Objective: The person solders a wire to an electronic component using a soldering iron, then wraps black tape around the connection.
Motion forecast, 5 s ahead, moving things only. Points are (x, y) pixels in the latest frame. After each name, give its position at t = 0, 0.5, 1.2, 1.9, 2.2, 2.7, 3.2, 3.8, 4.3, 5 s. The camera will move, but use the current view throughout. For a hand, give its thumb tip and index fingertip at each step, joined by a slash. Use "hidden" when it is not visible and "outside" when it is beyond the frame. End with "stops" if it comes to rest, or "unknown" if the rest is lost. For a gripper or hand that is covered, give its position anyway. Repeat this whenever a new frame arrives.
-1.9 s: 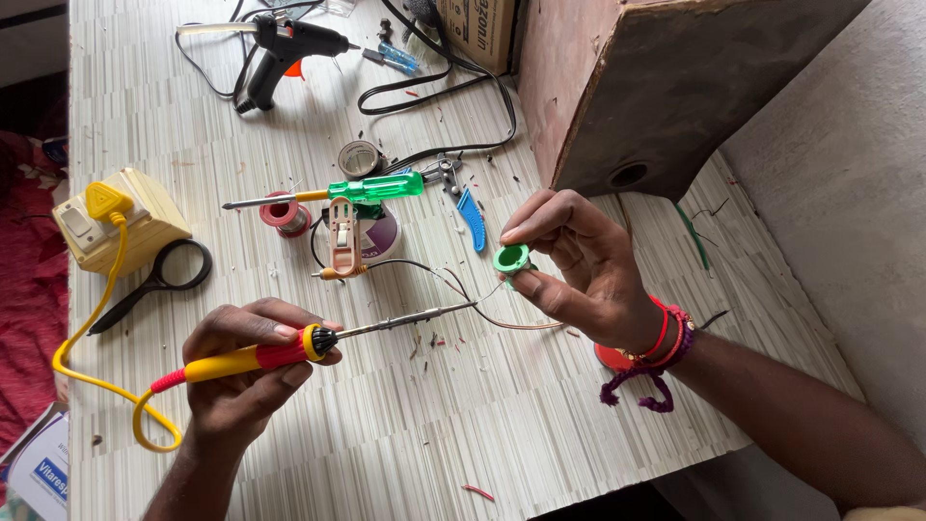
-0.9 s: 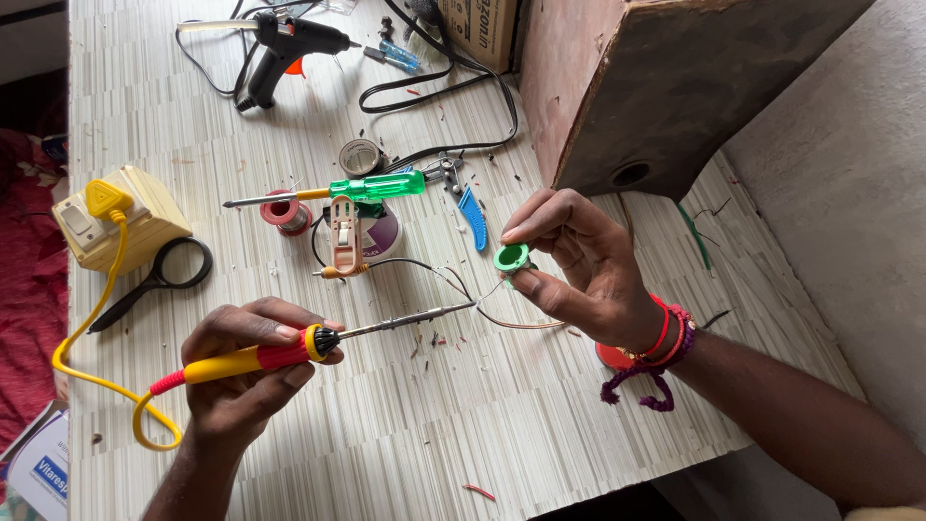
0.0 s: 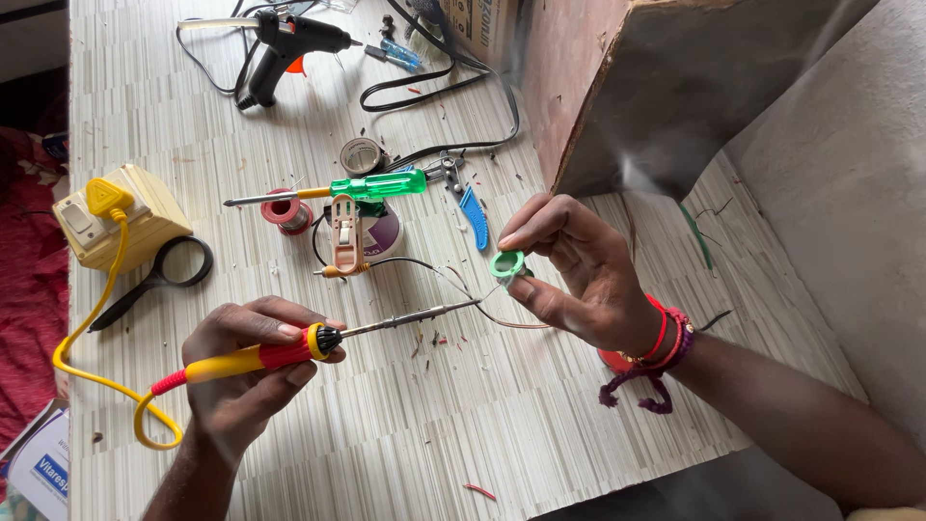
yellow and red soldering iron: (278, 353) (278, 354) (253, 347) (252, 350) (257, 354) (260, 357) (255, 359) (254, 363) (249, 366) (259, 367)
green solder spool: (508, 266) (503, 272) (512, 255) (503, 296) stops
thin brown speaker wire: (514, 326) (514, 326) (514, 326) (463, 290) (463, 291) (462, 291) (508, 316) (507, 314) (505, 314) (451, 287)
left hand: (306, 363)/(290, 332) (304, 367)/(291, 335) (278, 360)/(259, 324) (279, 359)/(259, 326) (283, 361)/(266, 329) (290, 361)/(269, 330) (287, 360)/(264, 332) stops
right hand: (520, 286)/(514, 249) (516, 295)/(510, 256) (526, 274)/(518, 246) (469, 312)/(485, 300) (468, 314)/(483, 312) (465, 314)/(483, 311) (464, 315)/(484, 312) (461, 317)/(482, 316) (460, 311)/(481, 311) (460, 309)/(481, 311)

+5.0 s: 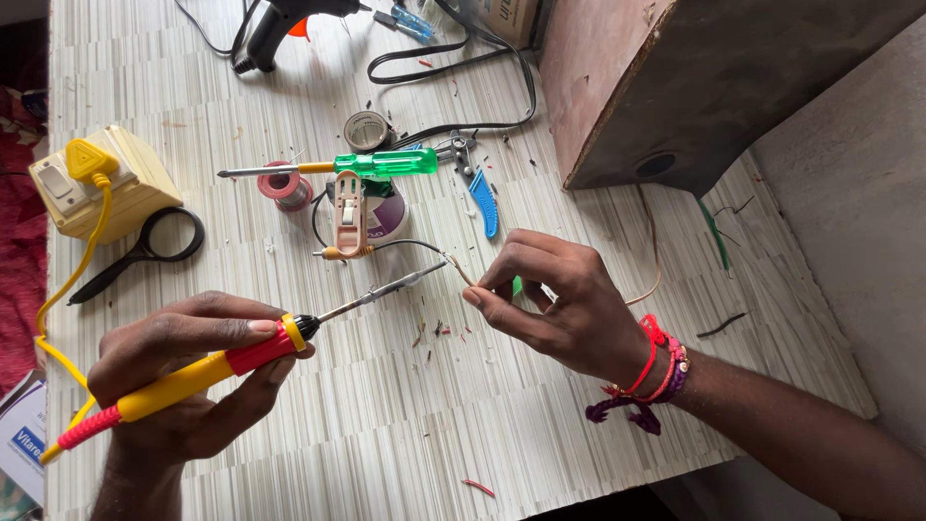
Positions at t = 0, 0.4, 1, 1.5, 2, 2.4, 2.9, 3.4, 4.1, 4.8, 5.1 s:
yellow and red soldering iron: (255, 353) (260, 352) (263, 351) (265, 353) (271, 354) (275, 354) (263, 356) stops
left hand: (286, 351)/(259, 323) (293, 353)/(269, 322) (301, 352)/(267, 327) (299, 352)/(272, 324) (302, 356)/(277, 328) (309, 352)/(281, 330) (300, 355)/(269, 328) stops

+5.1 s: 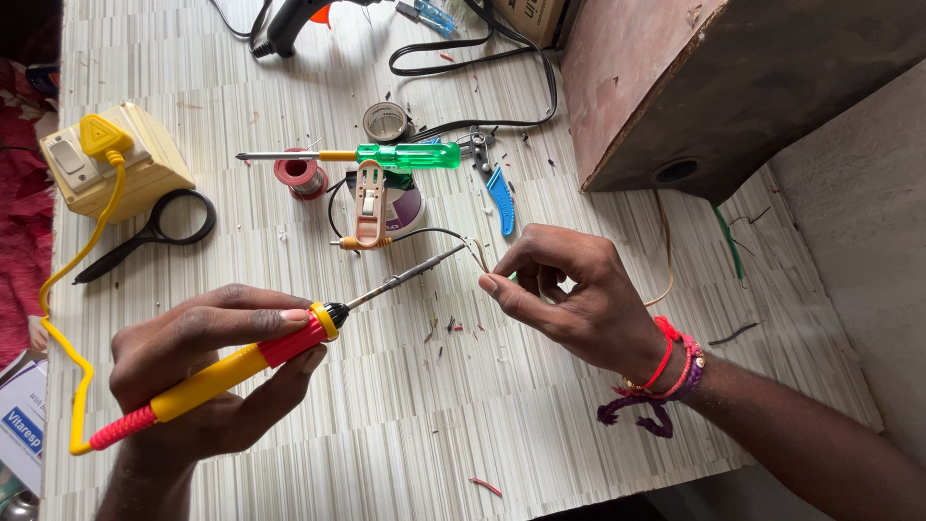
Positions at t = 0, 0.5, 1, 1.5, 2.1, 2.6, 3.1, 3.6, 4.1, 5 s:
yellow and red soldering iron: (285, 343) (286, 348) (155, 314) (168, 291) (167, 293) (171, 294) (169, 293) (168, 293) (173, 297) (225, 470)
thin brown speaker wire: (483, 265) (482, 266) (484, 263) (483, 263) (483, 263) (483, 263) (484, 262) (484, 262) (488, 264) (556, 322)
left hand: (320, 341)/(291, 313) (324, 349)/(294, 317) (196, 318)/(144, 278) (199, 294)/(154, 273) (201, 295)/(157, 273) (206, 297)/(161, 276) (205, 293)/(160, 272) (203, 295)/(159, 274) (207, 301)/(160, 279) (252, 473)/(235, 448)
right hand: (488, 288)/(508, 293) (485, 289)/(508, 295) (489, 286)/(508, 291) (487, 285)/(507, 290) (487, 285)/(507, 291) (486, 287)/(505, 290) (486, 284)/(505, 290) (486, 284)/(506, 289) (489, 285)/(506, 288) (401, 431)/(335, 419)

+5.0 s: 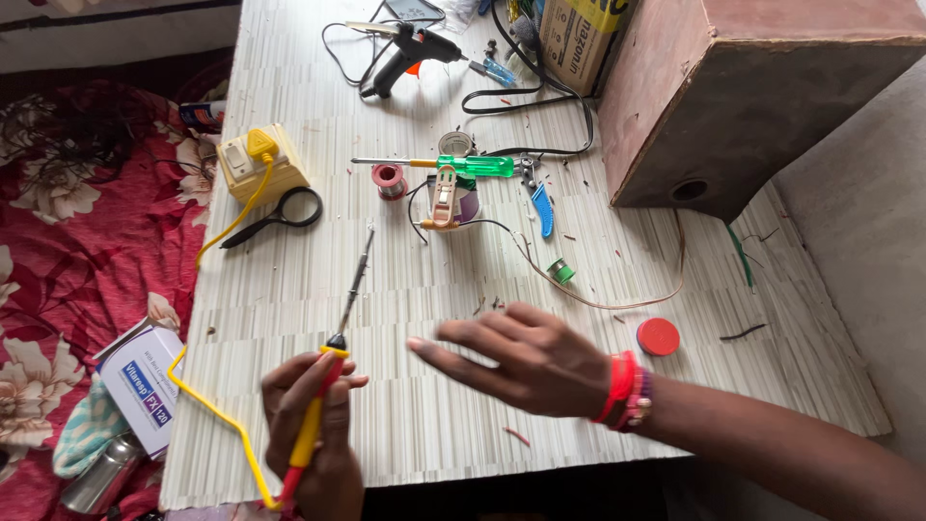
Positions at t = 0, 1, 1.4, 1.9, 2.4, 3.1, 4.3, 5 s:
yellow and red soldering iron: (327, 373) (333, 356) (335, 355) (353, 338) stops
thin brown speaker wire: (586, 301) (586, 301) (586, 301) (586, 301) (542, 267) (539, 264) stops
left hand: (341, 386)/(332, 363) (370, 447)/(343, 383) outside/(450, 484) (388, 339)/(384, 311) (234, 175)/(240, 138) (237, 170)/(234, 130) (391, 217)/(414, 183) (417, 215)/(457, 176)
right hand: (460, 360)/(415, 338) (348, 359)/(342, 357) (352, 358)/(347, 352) (518, 277)/(543, 255) (529, 284)/(545, 261) (533, 280)/(552, 271) (536, 281)/(542, 260) (535, 280)/(541, 262)

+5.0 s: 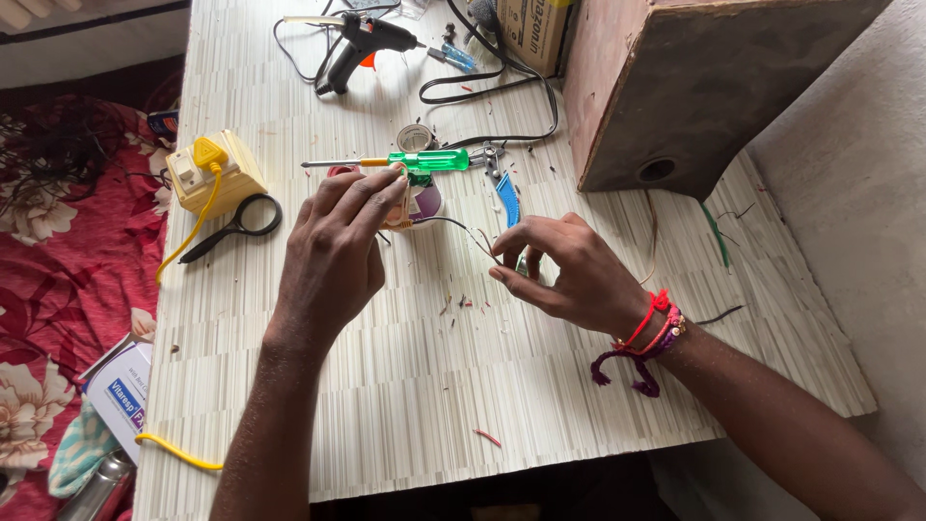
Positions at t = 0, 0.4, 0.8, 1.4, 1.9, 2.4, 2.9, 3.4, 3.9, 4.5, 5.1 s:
black lead with yellow RCA plug: (399, 223) (399, 223) (399, 223) (450, 284) (427, 291) (475, 262) (453, 277) (453, 288) (477, 273) stops
left hand: (366, 221)/(401, 177) (361, 227)/(402, 180) (362, 223)/(405, 180) (363, 224)/(407, 183) (368, 236)/(399, 180) (485, 280)/(474, 248) (479, 278)/(472, 267) (482, 284)/(480, 270) (486, 288)/(485, 276) (488, 290)/(487, 278) (481, 289)/(485, 278)
right hand: (495, 278)/(500, 259) (500, 272)/(504, 257) (505, 270)/(509, 256) (519, 260)/(518, 250) (511, 278)/(506, 263) (530, 265)/(519, 253) (525, 280)/(513, 261) (510, 281)/(510, 266) (512, 281)/(514, 266) stops

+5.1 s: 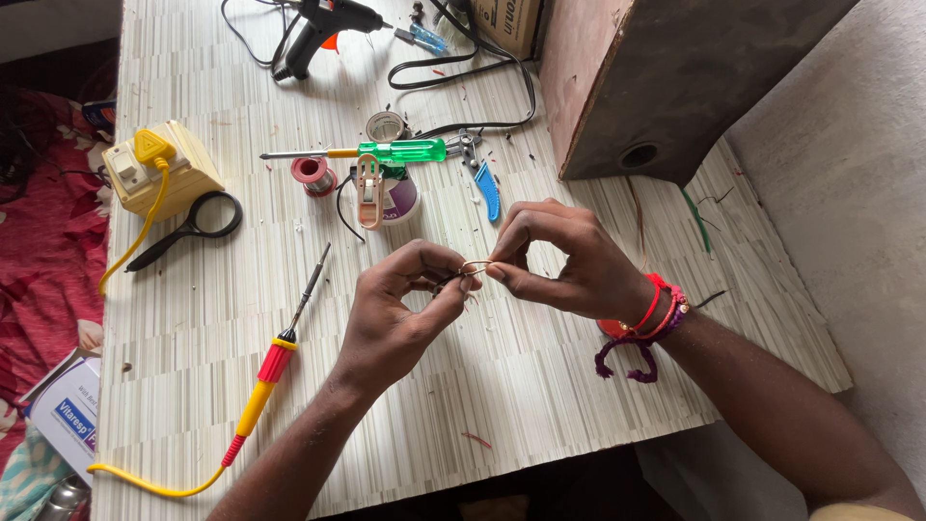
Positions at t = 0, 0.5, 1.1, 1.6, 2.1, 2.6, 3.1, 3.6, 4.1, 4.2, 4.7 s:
thin brown speaker wire: (480, 266) (486, 266) (557, 300) (550, 307) (544, 308) (544, 302) stops
black lead with yellow RCA plug: (457, 274) hidden hidden hidden (470, 302) (443, 326) (416, 351) stops
black tape roll: (385, 127) (385, 127) (385, 127) (385, 127) (385, 127) (385, 127) (385, 127) (376, 125) (358, 119) (362, 167) (381, 211)
left hand: (463, 286)/(467, 274) (465, 282)/(461, 274) (475, 293)/(461, 293) (474, 302)/(461, 304) (475, 308)/(452, 307) (471, 288)/(447, 288) (362, 109)/(354, 103) (403, 129)/(379, 109) (374, 170)/(355, 160) (381, 205)/(360, 191) (392, 237)/(367, 182)
right hand: (490, 276)/(502, 265) (500, 280)/(503, 266) (508, 302)/(515, 289) (512, 244)/(534, 238) (575, 198)/(598, 198) (622, 362)/(633, 303) (625, 339)/(638, 298) (626, 338)/(644, 303) (596, 301)/(602, 253) (529, 245)/(503, 229) (417, 200)/(414, 192)

